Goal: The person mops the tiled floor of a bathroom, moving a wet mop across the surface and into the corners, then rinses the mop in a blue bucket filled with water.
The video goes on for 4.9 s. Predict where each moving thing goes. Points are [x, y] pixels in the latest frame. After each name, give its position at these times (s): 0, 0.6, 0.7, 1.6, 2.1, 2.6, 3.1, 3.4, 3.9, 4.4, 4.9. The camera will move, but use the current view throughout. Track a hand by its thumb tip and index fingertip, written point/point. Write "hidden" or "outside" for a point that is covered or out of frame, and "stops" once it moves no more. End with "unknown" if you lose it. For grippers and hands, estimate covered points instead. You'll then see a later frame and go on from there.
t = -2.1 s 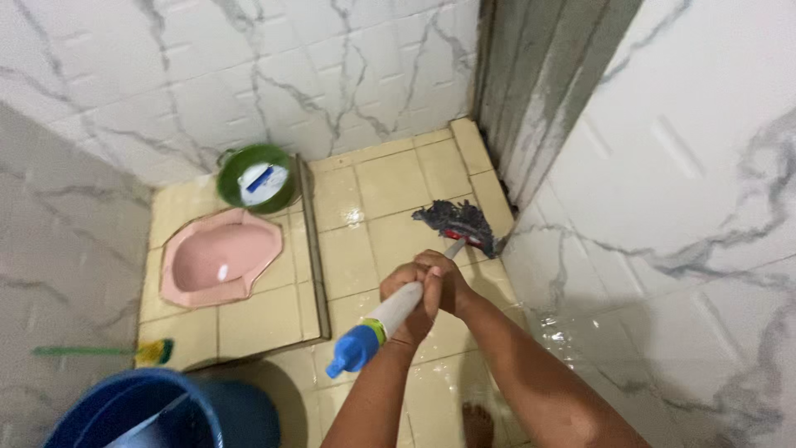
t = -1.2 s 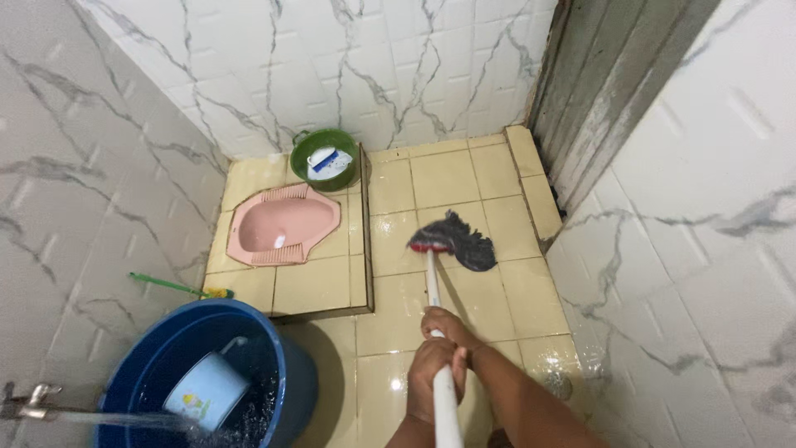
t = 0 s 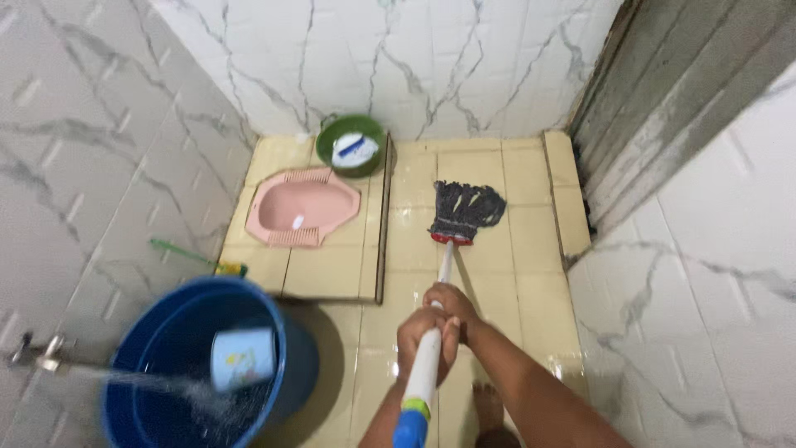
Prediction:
mop with white handle and dark gray head: [444, 274] [459, 252] [470, 239] [399, 282] [384, 296] [353, 256] [382, 160] [386, 227] [260, 425] [269, 435] [425, 261]
left hand: [454, 320]/[445, 335] [475, 301]/[469, 313] [491, 278]/[483, 291] [393, 328]/[383, 343] [388, 338]/[380, 350] [370, 222]/[364, 235] [387, 182]/[382, 195] [391, 265]/[381, 281] [293, 403]/[288, 427] [317, 400]/[312, 415] [459, 228]/[447, 239]
right hand: [427, 313]/[430, 307] [447, 291]/[448, 292] [458, 277]/[458, 279] [379, 307]/[378, 309] [373, 321]/[370, 320] [361, 235]/[355, 245] [383, 201]/[382, 198] [385, 271]/[382, 264] [300, 409]/[304, 405] [310, 406]/[306, 394] [421, 240]/[420, 242]

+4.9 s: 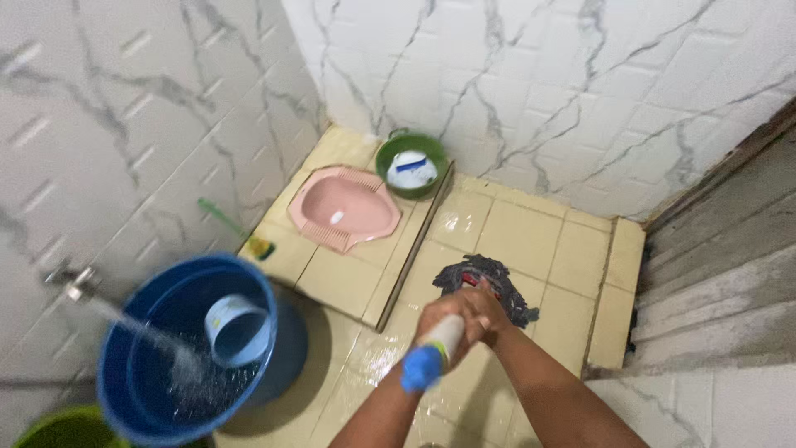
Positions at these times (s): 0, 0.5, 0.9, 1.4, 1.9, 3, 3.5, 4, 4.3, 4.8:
mop with white handle and dark gray head: [445, 333] [494, 247] [463, 234] [566, 188] [781, 311] [678, 189] [642, 246] [589, 351] [637, 397] outside
left hand: [488, 323]/[473, 329] [483, 284]/[470, 279] [483, 217]/[481, 217] [584, 197]/[568, 194] [780, 308]/[779, 306] [692, 184]/[699, 171] [677, 226]/[686, 215] [620, 351]/[637, 344] [642, 390]/[658, 388] [683, 421]/[677, 427]
right hand: [450, 304]/[448, 305] [474, 281]/[477, 280] [476, 237]/[484, 233] [518, 227]/[531, 218] [680, 297]/[678, 294] [651, 224]/[650, 236] [615, 292]/[616, 300] [577, 395]/[582, 407] [614, 409]/[619, 424] [630, 442]/outside

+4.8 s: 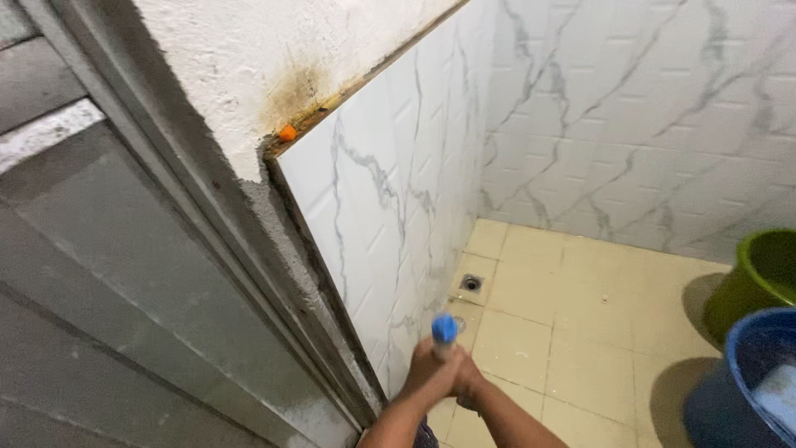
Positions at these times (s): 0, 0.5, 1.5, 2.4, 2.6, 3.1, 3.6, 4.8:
mop with white handle and dark gray head: [444, 346] [426, 287] [420, 413] [432, 396] [444, 365] [458, 323] [441, 350] [457, 318]
left hand: [461, 348]/[455, 350] [437, 328]/[427, 331] outside [450, 435]/[430, 434] [465, 423]/[447, 423] [472, 371]/[462, 367] [445, 403]/[435, 402] [459, 355]/[450, 353]
right hand: [429, 371]/[431, 360] [410, 365]/[412, 357] outside [441, 409]/[438, 401] [440, 389]/[444, 378] [457, 352]/[449, 348] [418, 385]/[428, 378] [432, 352]/[443, 355]

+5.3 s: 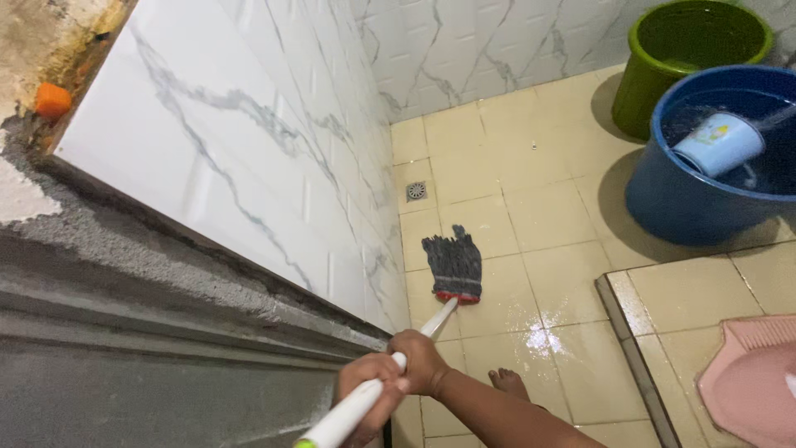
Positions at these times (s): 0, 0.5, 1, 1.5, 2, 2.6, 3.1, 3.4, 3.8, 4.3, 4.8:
mop with white handle and dark gray head: [429, 330] [447, 288] [472, 213] [441, 307] [467, 309] [532, 187] [537, 268] [515, 332] [572, 273] [587, 222] [510, 295]
left hand: [395, 390]/[382, 383] [443, 357]/[437, 362] [488, 256]/[485, 257] [398, 360]/[388, 361] [452, 383]/[445, 390] [540, 214]/[534, 216] [519, 313]/[509, 312] [469, 390]/[458, 387] [556, 331]/[546, 334] [579, 248]/[573, 249] [476, 325]/[468, 325]
right hand: [389, 380]/[397, 362] [429, 343]/[433, 334] [455, 263]/[466, 252] [399, 354]/[402, 342] [443, 361]/[449, 354] [511, 224]/[512, 222] [495, 297]/[503, 296] [466, 364]/[470, 357] [534, 312]/[542, 309] [539, 260]/[548, 255] [456, 323]/[462, 317]

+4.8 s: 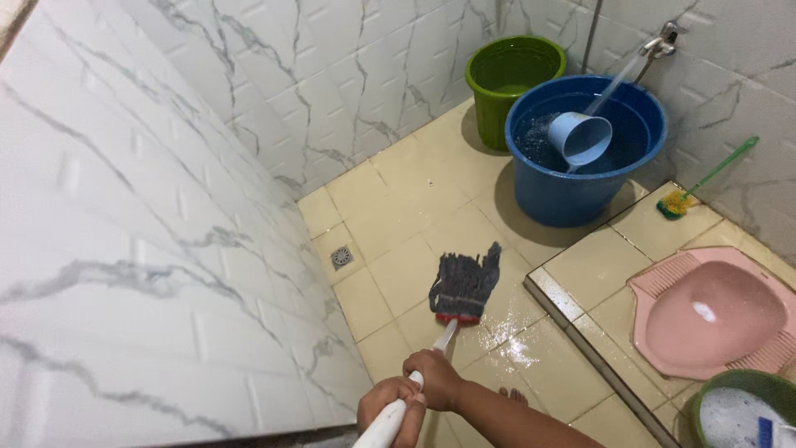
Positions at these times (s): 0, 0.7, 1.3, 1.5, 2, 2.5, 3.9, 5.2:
mop with white handle and dark gray head: [442, 345] [429, 282] [409, 234] [395, 191] [342, 70] outside outside outside
left hand: [418, 397]/[410, 402] [441, 336]/[435, 342] [414, 221]/[409, 226] [395, 201]/[379, 176] [410, 145]/[399, 151] outside outside outside
right hand: [407, 391]/[411, 381] [422, 323]/[424, 321] [399, 257]/[400, 250] [404, 209]/[399, 204] [342, 76]/[339, 65] [416, 110]/[427, 94] [478, 162]/[465, 170] [426, 136]/[433, 118]

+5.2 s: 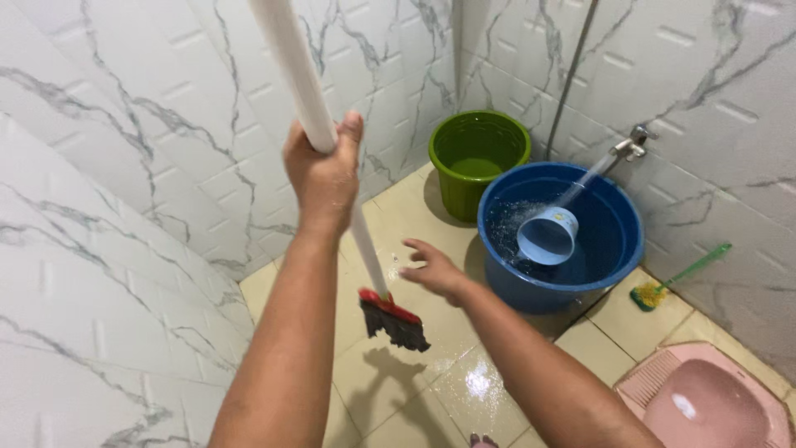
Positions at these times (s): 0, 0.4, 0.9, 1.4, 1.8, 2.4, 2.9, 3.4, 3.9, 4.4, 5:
mop with white handle and dark gray head: [323, 137] [357, 220] [362, 250] [376, 281] [381, 316] [397, 267] [393, 272] [391, 345] [385, 290] [380, 219] [391, 317]
left hand: [354, 125]/[343, 143] [390, 237]/[382, 246] [393, 243]/[385, 255] [402, 269]/[389, 282] [396, 306]/[390, 317] [419, 292]/[410, 300] [419, 318]/[411, 322] [427, 439]/[414, 413] [393, 334]/[385, 347] [388, 248]/[382, 258] [388, 367]/[378, 379]
right hand: [399, 273]/[405, 242] [376, 258]/[368, 249] [362, 261]/[363, 241] [366, 284]/[367, 270] [369, 325]/[371, 322] [392, 300]/[393, 293] [394, 284]/[395, 298] [393, 363]/[390, 365] [374, 334]/[380, 328] [377, 260]/[379, 256] [382, 354]/[381, 351]

